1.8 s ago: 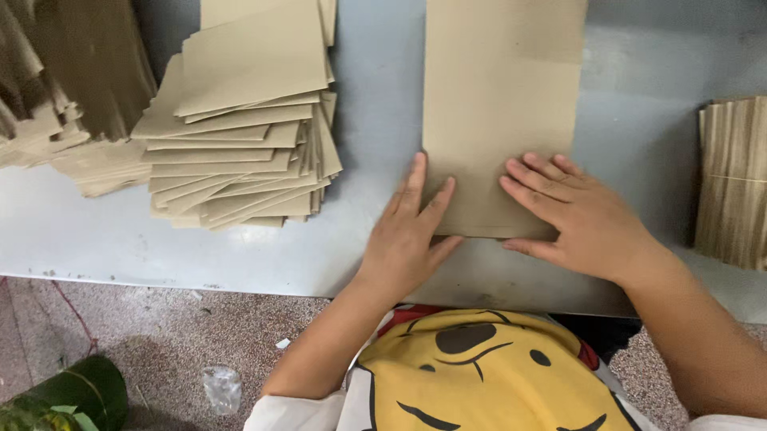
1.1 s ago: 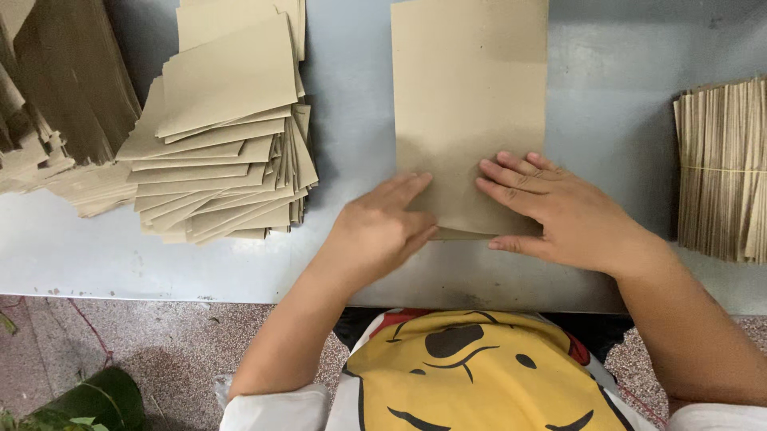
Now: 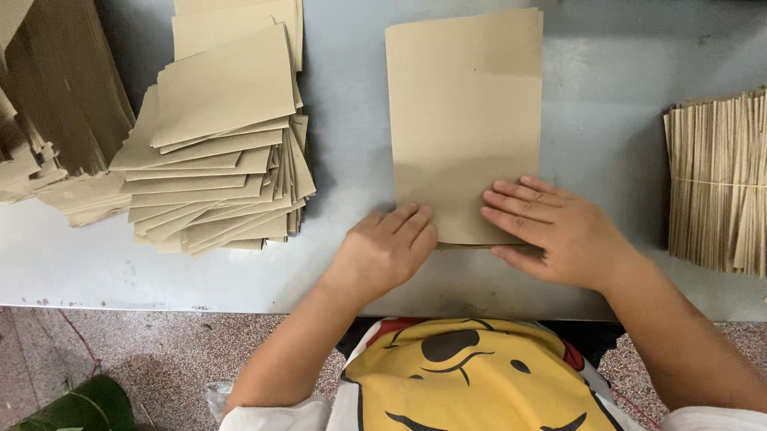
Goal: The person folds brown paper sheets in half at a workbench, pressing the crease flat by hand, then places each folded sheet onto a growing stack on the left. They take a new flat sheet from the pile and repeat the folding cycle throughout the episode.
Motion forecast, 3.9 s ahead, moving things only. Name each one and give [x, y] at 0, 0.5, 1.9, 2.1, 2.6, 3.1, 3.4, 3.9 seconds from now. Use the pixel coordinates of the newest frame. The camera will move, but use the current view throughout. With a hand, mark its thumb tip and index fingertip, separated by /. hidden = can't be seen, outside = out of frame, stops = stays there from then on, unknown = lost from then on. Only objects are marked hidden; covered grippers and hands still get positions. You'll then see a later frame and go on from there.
brown paper sheet: [465, 129] [465, 132] [459, 137] [456, 137] [458, 140] [462, 127] [201, 44] [236, 83]
left hand: [420, 243]/[426, 226] [421, 249]/[433, 229] [408, 168]/[405, 146] [415, 181]/[406, 159] [406, 197]/[401, 170] [435, 198]/[451, 171] [192, 110]/[195, 95] [416, 259]/[409, 235]
right hand: [498, 247]/[485, 210] [499, 238]/[486, 217] [515, 152]/[540, 102] [511, 149]/[534, 111] [511, 236]/[519, 184] [489, 277]/[492, 226] [480, 235]/[494, 180] [478, 251]/[477, 220]

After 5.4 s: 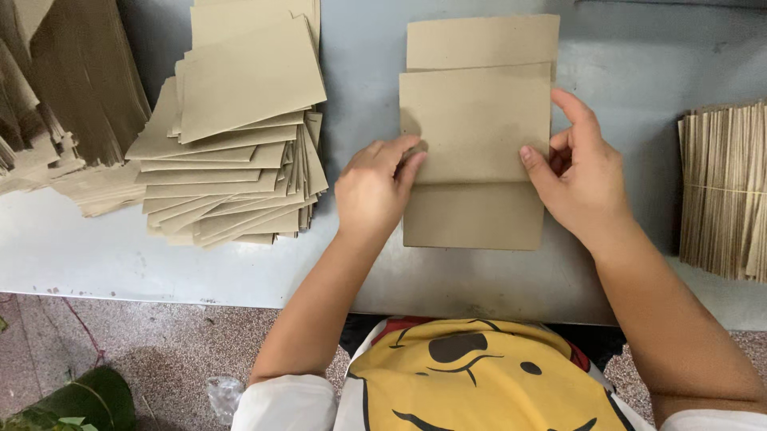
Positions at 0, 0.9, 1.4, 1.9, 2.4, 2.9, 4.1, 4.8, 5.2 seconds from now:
brown paper sheet: [476, 126] [478, 128] [477, 125] [273, 78] [271, 85] [271, 85] [271, 85] hidden hidden
brown paper sheet: [475, 213] [475, 213] [475, 213] [475, 213] [494, 143] [492, 125] [484, 119] [274, 95] [284, 80]
left hand: [420, 155]/[413, 142] [434, 178]/[415, 140] [437, 184]/[445, 161] [229, 121]/[233, 102] [417, 209]/[432, 188] [438, 146]/[432, 99] [446, 187]/[460, 155] [258, 135]/[265, 121] [430, 251]/[430, 226]
right hand: [523, 154]/[555, 96] [451, 232]/[451, 182] [504, 248]/[511, 219] [499, 249]/[497, 235] [530, 238]/[531, 214] [542, 163]/[590, 95] [532, 226]/[540, 192] [503, 252]/[497, 229] [508, 250]/[502, 221]

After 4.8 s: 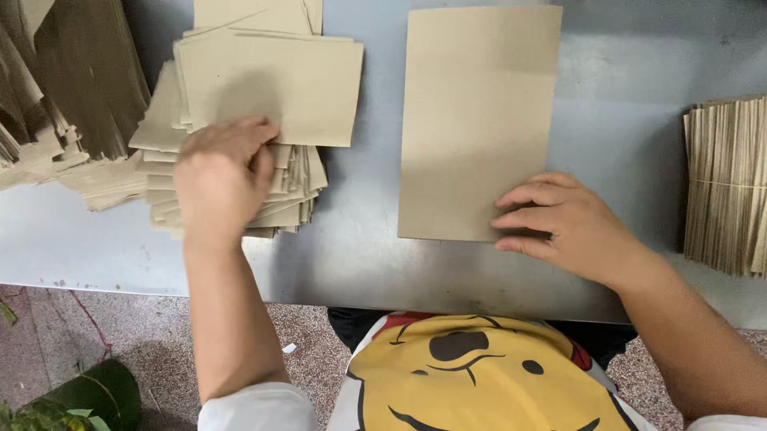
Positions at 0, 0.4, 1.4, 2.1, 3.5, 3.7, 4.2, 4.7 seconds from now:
brown paper sheet: [276, 90] [284, 74] [284, 74] [284, 74] [284, 74] [284, 74] hidden hidden
brown paper sheet: [478, 123] [478, 123] [510, 109] [479, 144] [473, 125] [485, 126] [269, 79] [266, 80]
brown paper sheet: hidden hidden hidden [471, 213] [471, 213] [471, 213] [471, 213] [482, 148]
left hand: [260, 130]/[267, 116] [432, 247]/[431, 222] [453, 221]/[462, 212] [431, 194]/[431, 179] [441, 187]/[450, 168] [410, 171]/[430, 137] [269, 147]/[272, 111] [406, 223]/[417, 201]
right hand: [505, 249]/[500, 225] [510, 246]/[504, 217] [536, 235]/[526, 196] [536, 203]/[536, 181] [500, 251]/[494, 221] [505, 246]/[499, 220] [506, 246]/[503, 220] [530, 250]/[539, 217]

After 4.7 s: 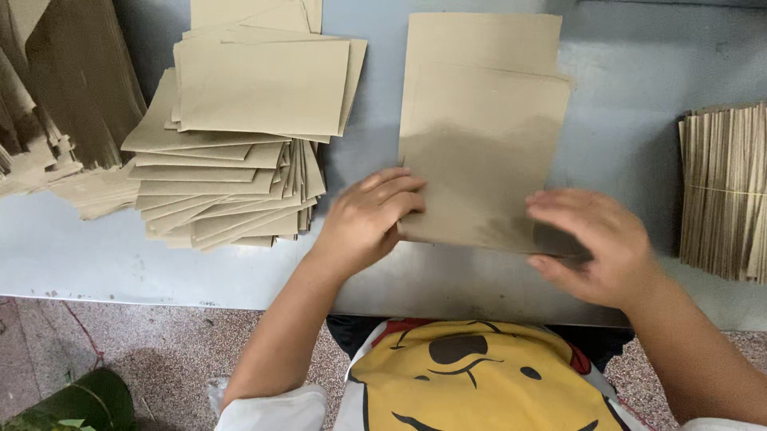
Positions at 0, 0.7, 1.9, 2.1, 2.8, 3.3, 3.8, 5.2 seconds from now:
brown paper sheet: [482, 156] [475, 172] [453, 124] [457, 121] [265, 86] [262, 70] stops
brown paper sheet: hidden [468, 217] [468, 217] [468, 217] [468, 217] [479, 148] [478, 125] [466, 116]
left hand: [404, 228]/[416, 206] [415, 230]/[431, 215] [416, 199]/[394, 156] [418, 203]/[423, 171] [227, 141]/[246, 111] [410, 221]/[425, 209] [412, 144]/[395, 97] [447, 174]/[456, 155]
right hand: [528, 255]/[536, 222] [530, 240]/[516, 204] [505, 209]/[507, 172] [513, 229]/[518, 191] [494, 243]/[487, 220] [531, 240]/[532, 198] [526, 158]/[589, 73] [483, 247]/[487, 220]

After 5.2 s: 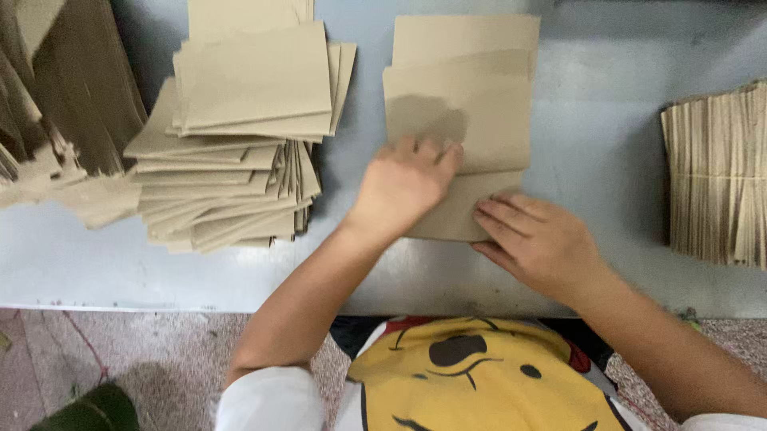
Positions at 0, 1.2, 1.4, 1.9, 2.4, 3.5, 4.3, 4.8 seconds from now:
brown paper sheet: [458, 117] [261, 90] stops
brown paper sheet: [457, 210] [458, 169] [457, 167] [457, 163] [455, 160] [454, 159] [453, 122] [453, 122]
left hand: [442, 174]/[450, 156] [443, 293]/[430, 247] [433, 292]/[421, 258] [423, 271]/[418, 264] [432, 264]/[422, 259] [413, 264]/[416, 201] [405, 153]/[398, 144] [411, 178]/[390, 147]
right hand: [480, 245]/[483, 218] [510, 288]/[499, 259] [508, 285]/[498, 251] [512, 270]/[502, 255] [511, 266]/[501, 251] [510, 249]/[499, 235] [505, 157]/[527, 96] [487, 213]/[490, 174]

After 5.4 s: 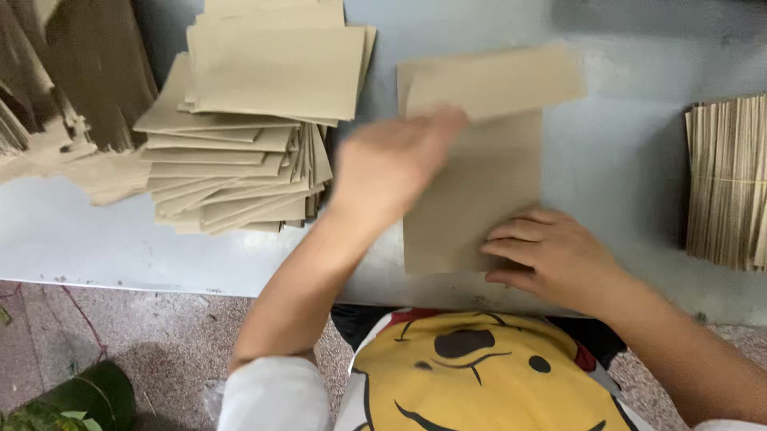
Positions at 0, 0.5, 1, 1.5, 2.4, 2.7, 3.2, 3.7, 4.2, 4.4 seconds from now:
brown paper sheet: [494, 84] [292, 72] [297, 70] [297, 70] [297, 70] [297, 70] hidden hidden hidden hidden
brown paper sheet: [472, 180] [472, 180] [470, 163] [474, 117] [466, 116] [466, 111] [322, 64] [292, 71] stops
brown paper sheet: hidden hidden [474, 218] [474, 218] [474, 218] [474, 218] [474, 218] [474, 218] [473, 151] [474, 150]
left hand: [430, 147]/[448, 118] [270, 138]/[279, 113] [422, 228]/[429, 189] [429, 148]/[384, 73] [417, 173]/[394, 137] [439, 190]/[451, 153] [263, 117]/[270, 79] [438, 285]/[440, 254] [435, 286]/[440, 254] [434, 273]/[433, 254]
right hand: [490, 280]/[485, 252] [493, 275]/[486, 251] [511, 233]/[512, 208] [521, 152]/[561, 95] [502, 215]/[511, 167] [494, 275]/[493, 238] [494, 283]/[491, 252] [499, 287]/[501, 262] [499, 277]/[501, 258] [505, 277]/[497, 262]

